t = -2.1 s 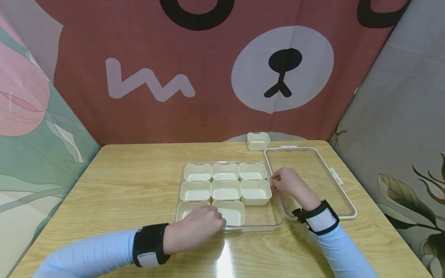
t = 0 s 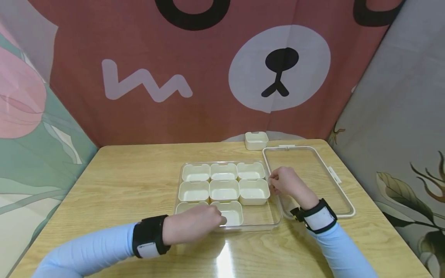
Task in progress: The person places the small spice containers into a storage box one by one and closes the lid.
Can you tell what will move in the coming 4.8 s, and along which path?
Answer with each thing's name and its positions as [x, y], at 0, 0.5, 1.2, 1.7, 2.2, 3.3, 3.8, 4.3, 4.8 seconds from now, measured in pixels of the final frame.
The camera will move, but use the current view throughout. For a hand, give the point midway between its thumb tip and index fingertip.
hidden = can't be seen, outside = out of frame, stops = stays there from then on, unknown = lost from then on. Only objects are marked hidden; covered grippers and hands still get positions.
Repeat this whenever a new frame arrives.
left hand: [214, 226] [221, 215] [239, 175] [241, 158] [245, 144] [256, 139] stops

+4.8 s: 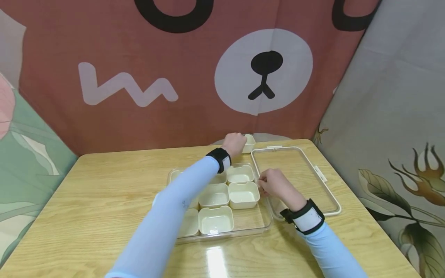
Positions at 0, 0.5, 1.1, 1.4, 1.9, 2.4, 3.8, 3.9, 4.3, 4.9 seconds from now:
small cream spice container: [248, 143] [249, 140] [248, 140] [242, 143] [235, 150] [235, 159] [249, 193] [251, 195] [254, 205] [252, 212]
left hand: [243, 143] [243, 144] [239, 149] [233, 152] [226, 158] [222, 168] [232, 201] [233, 204] [237, 215] [235, 221]

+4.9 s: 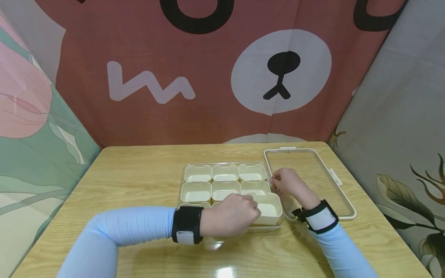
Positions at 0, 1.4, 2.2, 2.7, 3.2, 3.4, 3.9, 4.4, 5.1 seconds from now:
left hand: [247, 217] [248, 223] [247, 227] [246, 228] [246, 228] [246, 229] [241, 219] [222, 196] [189, 180]
right hand: [273, 183] [273, 184] [273, 184] [273, 184] [273, 184] [273, 184] [274, 183] [285, 181] [302, 178]

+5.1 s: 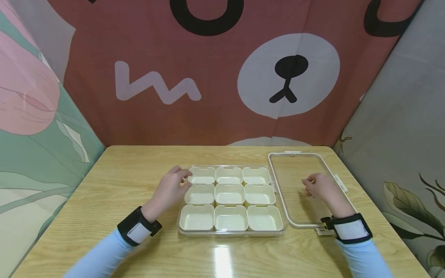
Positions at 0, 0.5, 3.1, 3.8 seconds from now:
right hand: [306, 183] [315, 184] [343, 188] [341, 191]

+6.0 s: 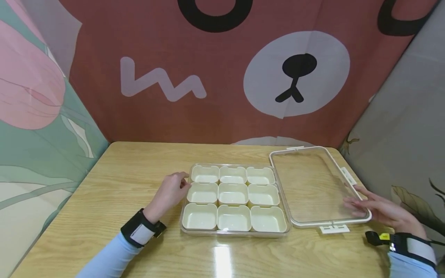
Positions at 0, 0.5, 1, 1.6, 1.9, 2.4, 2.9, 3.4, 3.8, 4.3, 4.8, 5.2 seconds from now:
clear box lid with white rim: [318, 184] [317, 182] [316, 177] [316, 177] [318, 176] [316, 176] [316, 176] [318, 175] [321, 175] [319, 177] [315, 179] [307, 181]
left hand: [191, 182] [192, 182] [192, 182] [192, 181] [192, 181] [191, 181] [192, 182] [191, 183] [184, 181] [178, 180] [173, 179] [170, 178]
right hand: [360, 191] [358, 197] [362, 191] [362, 190] [365, 186] [363, 185] [364, 184] [366, 182] [371, 181] [370, 179] [366, 178] [356, 175]

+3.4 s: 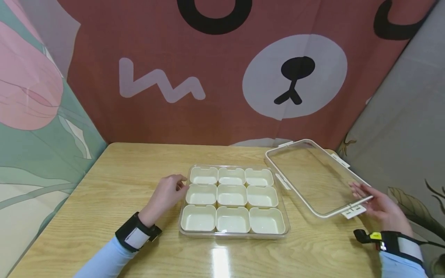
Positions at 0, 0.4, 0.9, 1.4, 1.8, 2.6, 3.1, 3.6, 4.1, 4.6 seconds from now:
clear box lid with white rim: [316, 176] [320, 176] [318, 179] [313, 180] [306, 182] [287, 184] [272, 186] [256, 188] [244, 190] [238, 192]
left hand: [190, 184] [182, 182] [177, 181] [171, 180] [168, 180] [162, 180] [154, 180] [144, 180] [137, 180] [137, 181]
right hand: [364, 184] [368, 182] [368, 180] [363, 179] [354, 177] [333, 170] [315, 167] [294, 164] [281, 162] [272, 163]

